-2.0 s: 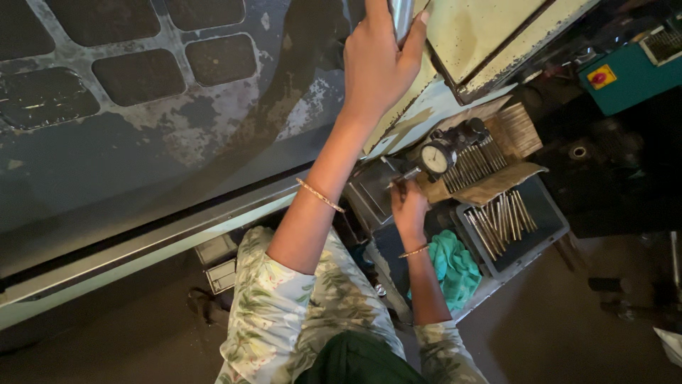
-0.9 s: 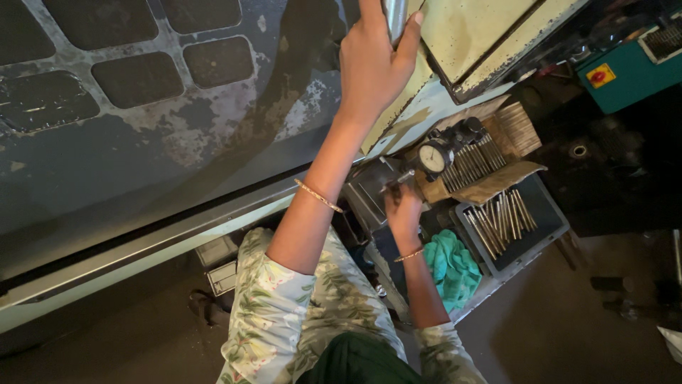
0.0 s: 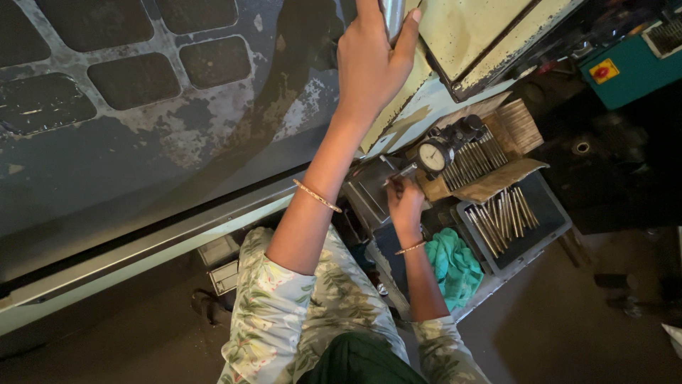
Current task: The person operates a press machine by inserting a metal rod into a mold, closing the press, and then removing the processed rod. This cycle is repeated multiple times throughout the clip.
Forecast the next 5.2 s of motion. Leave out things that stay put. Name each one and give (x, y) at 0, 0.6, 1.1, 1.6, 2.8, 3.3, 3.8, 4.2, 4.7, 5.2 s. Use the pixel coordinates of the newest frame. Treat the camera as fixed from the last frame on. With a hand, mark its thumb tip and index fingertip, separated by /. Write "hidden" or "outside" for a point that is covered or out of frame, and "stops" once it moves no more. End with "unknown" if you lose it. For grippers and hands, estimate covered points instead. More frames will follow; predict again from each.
short machined metal rod: (401, 174) (402, 182) (402, 178) (403, 177) (447, 234) (439, 239) (437, 236) (439, 234) (407, 230) (317, 237)
slotted metal gauge plate: hidden hidden hidden hidden hidden hidden hidden (416, 234) (315, 242) (308, 246)
left hand: (414, 13)/outside (415, 8)/outside (413, 11)/outside (413, 11)/outside (412, 137)/(409, 135) (403, 249)/(401, 224) (419, 238)/(410, 226) (417, 233)/(413, 223) (303, 231)/(310, 232) (293, 232)/(300, 236)
right hand: (388, 182)/(393, 181) (388, 192)/(395, 187) (390, 187)/(396, 184) (392, 186)/(397, 182) (438, 239)/(440, 240) (432, 246)/(429, 244) (432, 239)/(434, 238) (430, 241)/(433, 235) (402, 236)/(406, 232) (326, 242)/(327, 232)

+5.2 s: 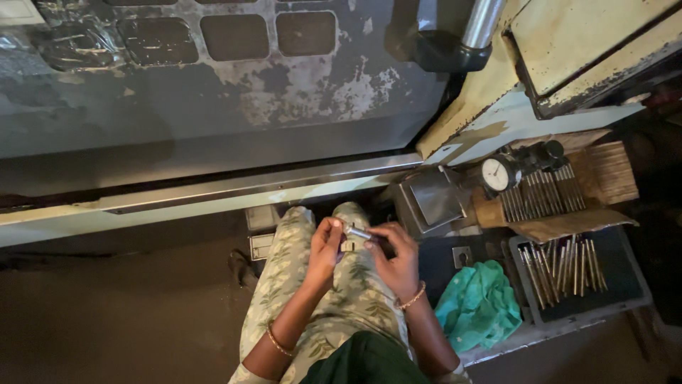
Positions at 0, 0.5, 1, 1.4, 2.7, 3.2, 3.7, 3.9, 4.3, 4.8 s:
short machined metal rod: (360, 234) (352, 245) (349, 243) (347, 249) (484, 252) (494, 256) (473, 260) (457, 246) (391, 250) (387, 255)
slotted metal gauge plate: (350, 240) (349, 244) (350, 243) (351, 247) (446, 260) (447, 247) stops
slotted metal gauge plate: (461, 257) (461, 257) (461, 257) (461, 257) (461, 257) (471, 257) (446, 257) (425, 250) (387, 245) (387, 249)
left hand: (338, 223)/(344, 229) (340, 226)/(347, 235) (341, 226)/(347, 237) (344, 227)/(351, 239) (444, 270)/(448, 254) (446, 267)/(442, 253) (446, 259)/(445, 262) (419, 244)/(423, 256) (382, 230)/(389, 246) (381, 233)/(386, 251)
right hand: (367, 241)/(371, 231) (365, 250)/(362, 239) (361, 252)/(366, 242) (362, 257)/(366, 249) (463, 259)/(483, 257) (478, 260)/(496, 259) (457, 264)/(463, 264) (452, 257)/(453, 253) (395, 260)/(401, 252) (393, 263)/(393, 257)

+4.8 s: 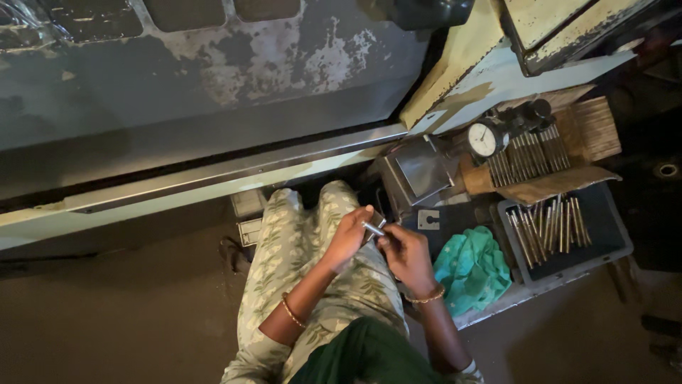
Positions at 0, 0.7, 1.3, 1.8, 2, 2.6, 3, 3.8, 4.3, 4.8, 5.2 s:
short machined metal rod: (375, 230) (368, 233) (369, 226) (451, 251) (515, 213) hidden hidden hidden hidden hidden hidden
slotted metal gauge plate: (374, 224) (371, 229) (372, 222) (401, 231) (433, 249) (447, 240) stops
left hand: (368, 208)/(373, 226) (364, 211)/(364, 229) (365, 207)/(371, 225) (402, 216)/(403, 238) (433, 243)/(432, 242) (434, 266)/(439, 243) (431, 271)/(436, 252) (426, 273)/(433, 253) (419, 275)/(424, 261) (296, 237)/(302, 232) (286, 225)/(291, 225)
right hand: (381, 239)/(381, 232) (376, 236)/(378, 251) (365, 235)/(369, 239) (434, 241)/(432, 248) (501, 214)/(494, 220) (522, 136)/(524, 130) (521, 159)/(524, 152) (554, 147)/(553, 146) (553, 145)/(551, 146) (635, 203)/(638, 212) (543, 222)/(565, 230)

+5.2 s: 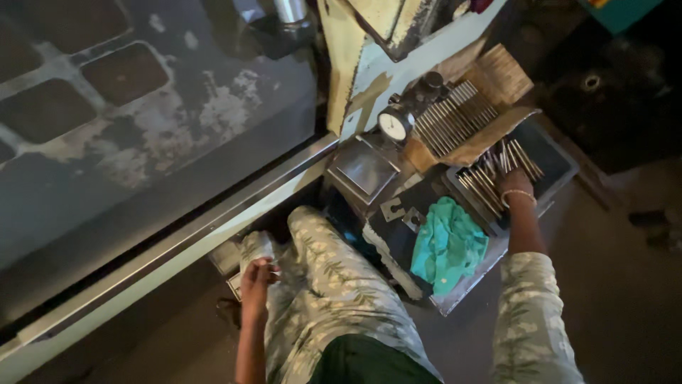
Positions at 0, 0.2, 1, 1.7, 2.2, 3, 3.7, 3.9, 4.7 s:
long shiny metal rod: hidden (502, 178) (334, 118) outside outside outside stops
left hand: (264, 264)/(270, 262) (256, 273)/(262, 269) (226, 282)/(233, 282) (188, 226)/(191, 222) outside outside outside outside outside
right hand: (489, 169)/(512, 168) (494, 172)/(505, 183) (362, 94)/(328, 100) outside outside outside outside stops

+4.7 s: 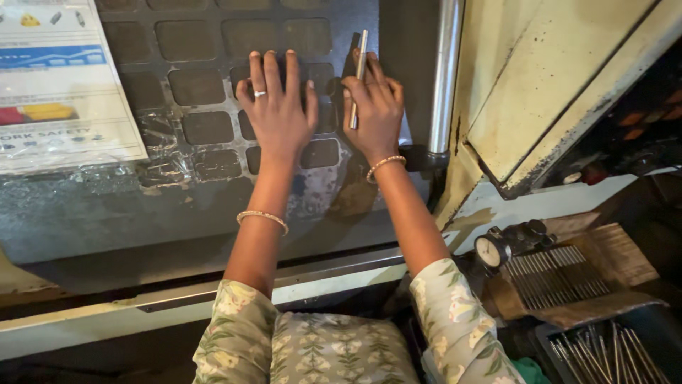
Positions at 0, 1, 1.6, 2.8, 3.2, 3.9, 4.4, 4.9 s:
left hand: (307, 84)/(287, 52) (306, 76)/(287, 54) (301, 70)/(286, 57) (296, 70)/(285, 51) (301, 70)/(284, 53) (296, 74)/(287, 57) stops

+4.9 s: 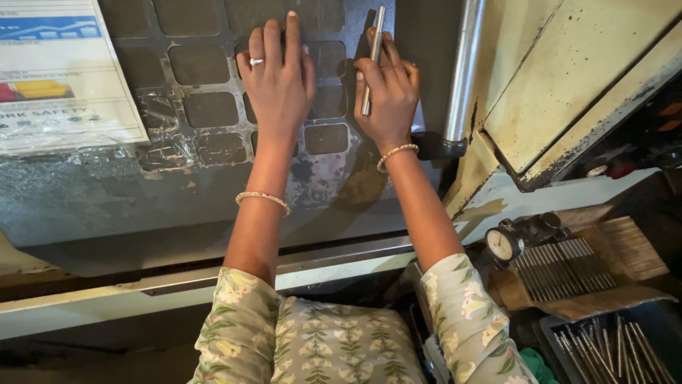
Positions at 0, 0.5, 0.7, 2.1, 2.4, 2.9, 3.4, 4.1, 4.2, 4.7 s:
left hand: (301, 50)/(288, 14) (301, 50)/(288, 14) (300, 50)/(287, 15) (300, 47)/(290, 31) (301, 45)/(291, 36) (300, 46)/(290, 39) (300, 46)/(291, 33) stops

